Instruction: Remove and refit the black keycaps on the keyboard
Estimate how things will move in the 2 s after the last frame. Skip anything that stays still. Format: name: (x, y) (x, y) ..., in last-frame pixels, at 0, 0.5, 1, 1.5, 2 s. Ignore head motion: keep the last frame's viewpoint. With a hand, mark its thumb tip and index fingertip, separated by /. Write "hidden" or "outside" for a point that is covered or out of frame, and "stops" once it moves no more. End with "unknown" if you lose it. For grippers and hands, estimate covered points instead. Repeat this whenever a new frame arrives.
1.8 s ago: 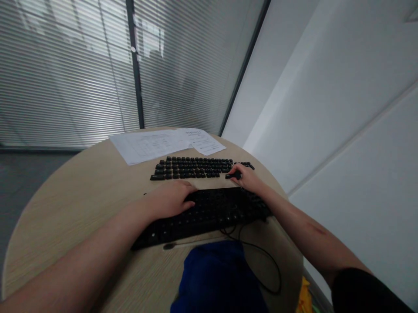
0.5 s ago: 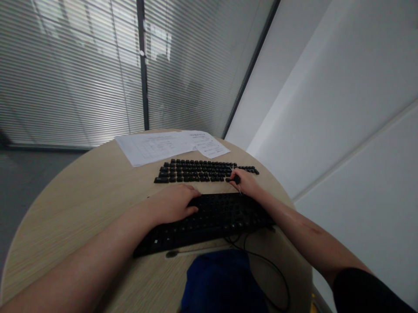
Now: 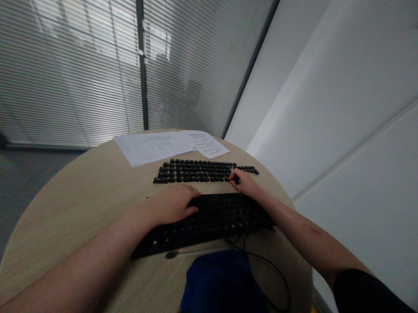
wire keycap puller with black handle: (236, 180) (249, 170) (270, 174) (271, 188) (272, 187)
right hand: (232, 182)/(231, 180) (241, 170)/(243, 169) (270, 166)/(264, 173) (269, 183)/(264, 184) (262, 184)/(264, 182)

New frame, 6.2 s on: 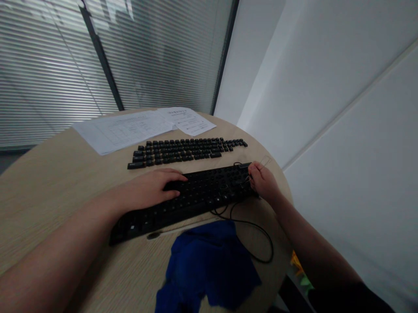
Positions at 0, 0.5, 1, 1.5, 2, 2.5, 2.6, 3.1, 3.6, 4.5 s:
wire keycap puller with black handle: hidden (254, 174) (254, 174) (253, 174) (215, 170) (212, 180) (214, 181) (215, 182) (225, 176) (239, 148)
small black keycap: hidden hidden hidden (237, 182) (203, 184) (203, 199) (204, 200) (204, 203) (197, 182) (228, 152)
left hand: (179, 192)/(187, 181) (179, 191)/(187, 181) (179, 191)/(187, 182) (189, 185)/(197, 181) (199, 190)/(204, 188) (200, 204)/(200, 205) (201, 204)/(200, 206) (203, 204)/(200, 207) (194, 183)/(194, 182) (193, 185)/(193, 184)

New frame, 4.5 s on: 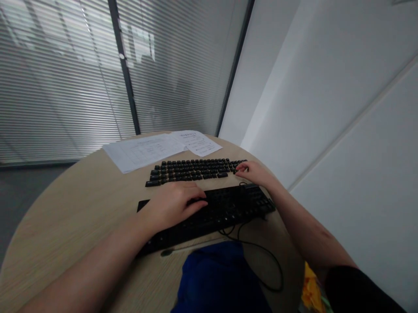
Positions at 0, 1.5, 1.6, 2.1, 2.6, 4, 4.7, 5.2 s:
wire keycap puller with black handle: (246, 169) (283, 185) (281, 189) (269, 182) (271, 188) (269, 191) stops
left hand: (206, 202)/(205, 202) (199, 202)/(199, 200) (198, 202)/(200, 198) (195, 205)/(198, 194) stops
right hand: (235, 175)/(235, 173) (286, 169)/(271, 176) (286, 172)/(273, 179) (270, 177)/(265, 180) (269, 177)/(268, 185) (263, 187)/(262, 193) (261, 190)/(260, 196) unknown

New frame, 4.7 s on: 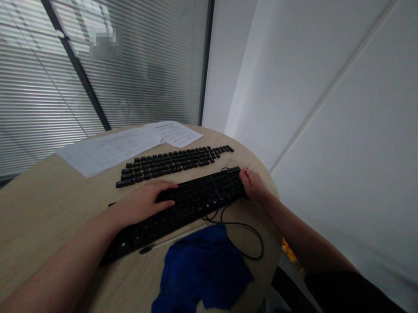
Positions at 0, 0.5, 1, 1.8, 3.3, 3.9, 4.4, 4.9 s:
wire keycap puller with black handle: (247, 174) (249, 174) (251, 174) (199, 177) hidden (212, 186) hidden hidden
small black keycap: hidden hidden hidden (191, 195) (188, 188) (194, 193) (222, 151) (221, 163)
left hand: (174, 200)/(179, 188) (174, 201)/(178, 188) (174, 200)/(178, 188) (185, 198)/(191, 189) (183, 191)/(187, 188) (189, 198)/(194, 189) (168, 182)/(169, 185) (175, 188)/(176, 193)

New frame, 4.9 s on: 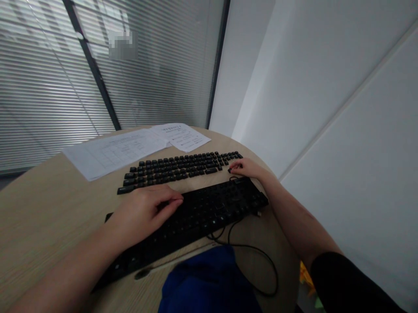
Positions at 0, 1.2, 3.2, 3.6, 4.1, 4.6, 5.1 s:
left hand: (180, 201)/(181, 205) (182, 203)/(184, 207) (173, 207)/(176, 200) stops
right hand: (231, 171)/(230, 170) (228, 167)/(225, 167) (263, 174)/(259, 184) (259, 173)/(258, 184) (259, 173)/(257, 184) (257, 179)/(257, 190) (264, 178)/(260, 189)

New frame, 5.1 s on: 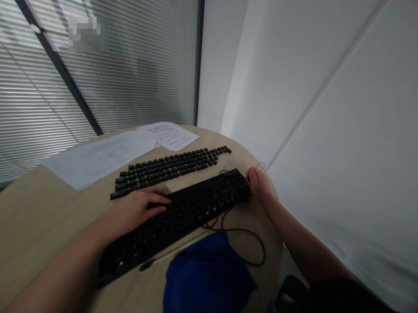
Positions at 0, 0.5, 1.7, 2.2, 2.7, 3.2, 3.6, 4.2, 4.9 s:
wire keycap puller with black handle: (253, 175) (254, 174) (207, 188) (205, 194) (227, 158) hidden hidden hidden (252, 166)
small black keycap: hidden (242, 180) (177, 202) (186, 201) (213, 162) (219, 162) stops
left hand: (166, 207)/(171, 205) (169, 206)/(173, 202) (176, 204)/(179, 202) (180, 205)/(185, 198) (177, 202)/(180, 187) (172, 200)/(175, 200) (169, 198)/(171, 199) (167, 195)/(168, 196) (170, 201)/(171, 198)
right hand: (250, 170)/(247, 180) (253, 165)/(252, 173) (198, 171)/(202, 193) (186, 202)/(183, 201) (212, 165)/(210, 162) (221, 164)/(220, 162) (221, 163)/(219, 161) (236, 144)/(232, 145) (255, 164)/(252, 163)

